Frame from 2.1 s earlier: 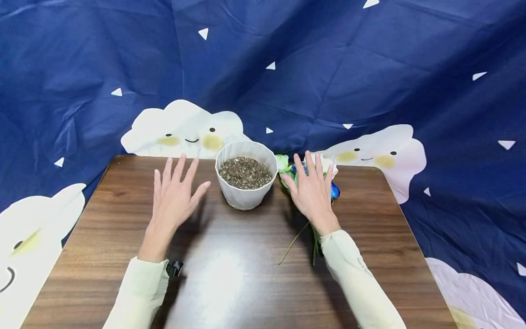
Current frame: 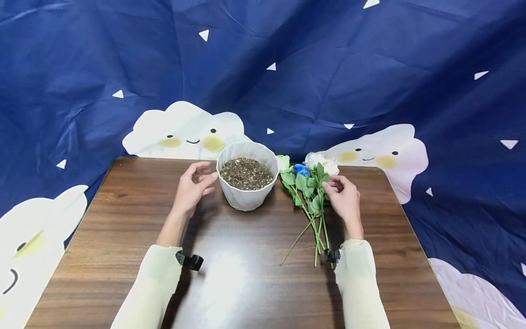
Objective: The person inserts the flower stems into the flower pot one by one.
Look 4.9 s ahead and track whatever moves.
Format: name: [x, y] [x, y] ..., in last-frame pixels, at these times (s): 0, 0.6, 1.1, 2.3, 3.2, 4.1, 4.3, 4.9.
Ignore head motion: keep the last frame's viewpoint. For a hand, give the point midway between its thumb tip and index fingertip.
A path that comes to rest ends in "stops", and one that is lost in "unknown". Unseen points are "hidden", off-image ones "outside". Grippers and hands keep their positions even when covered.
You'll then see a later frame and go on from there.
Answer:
white rose: [319, 187] [319, 187] [320, 190] [322, 181] [328, 160] [337, 144] [337, 138] [327, 131]
right hand: [332, 180] [329, 196] [326, 209] [328, 197] [317, 178] [322, 155] [322, 147] [308, 140]

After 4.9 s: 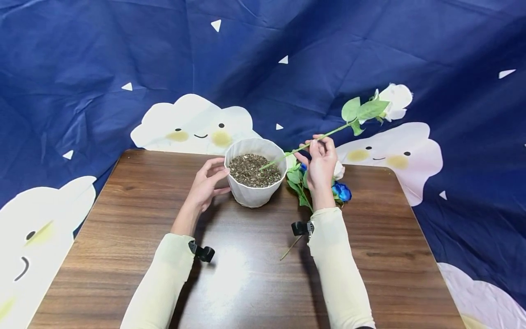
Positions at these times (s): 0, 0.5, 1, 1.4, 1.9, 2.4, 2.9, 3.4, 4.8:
white rose: [339, 129] [314, 117] [292, 109] [285, 108] [272, 110] [266, 114] [263, 115] [264, 116] [275, 113]
right hand: [319, 138] [298, 133] [282, 130] [276, 130] [269, 133] [266, 137] [264, 140] [265, 135] [335, 167]

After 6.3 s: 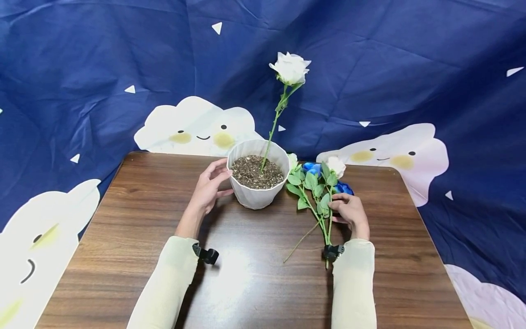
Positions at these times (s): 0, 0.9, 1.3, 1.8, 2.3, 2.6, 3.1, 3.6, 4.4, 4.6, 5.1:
pale pink rose: [330, 192] [342, 173] [350, 168] [346, 156] [348, 144] [350, 137] [327, 123] [298, 118] [285, 120] [285, 121] [283, 125]
right hand: [335, 200] [344, 177] [350, 171] [345, 159] [342, 146] [338, 140] [318, 130] [296, 127] [284, 134] [284, 135] [282, 139]

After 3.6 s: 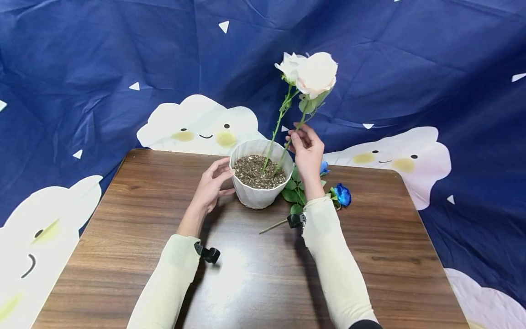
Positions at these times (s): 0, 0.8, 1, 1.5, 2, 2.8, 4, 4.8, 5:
pale pink rose: [302, 119] [289, 120] [289, 121] [286, 125] stops
right hand: [300, 127] [288, 134] [288, 135] [285, 139] [283, 141] [300, 139] [317, 197] [321, 201] [325, 198]

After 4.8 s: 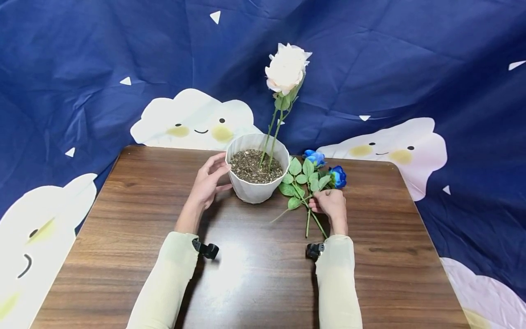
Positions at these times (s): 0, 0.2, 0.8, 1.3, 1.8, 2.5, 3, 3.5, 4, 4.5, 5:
dark blue rose: [316, 192] [317, 191] [315, 182] [333, 168] [343, 145] [338, 117] [310, 122] [270, 128] [257, 123] [248, 119] [250, 115]
right hand: [319, 195] [322, 192] [320, 185] [328, 176] [337, 156] [324, 128] [296, 131] [265, 137] [254, 138] stops

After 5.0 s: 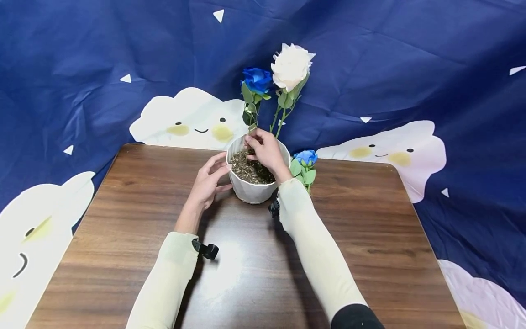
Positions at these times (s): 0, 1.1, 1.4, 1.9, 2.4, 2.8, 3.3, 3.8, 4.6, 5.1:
light blue rose: [308, 179] [308, 179] [308, 179] [308, 179] [309, 182] [308, 181] [317, 178] [326, 170] [342, 153] [343, 137]
right hand: [252, 139] [290, 143] [308, 155] [319, 177] [316, 192] [313, 198] [319, 191] [323, 181] [333, 162] [334, 145]

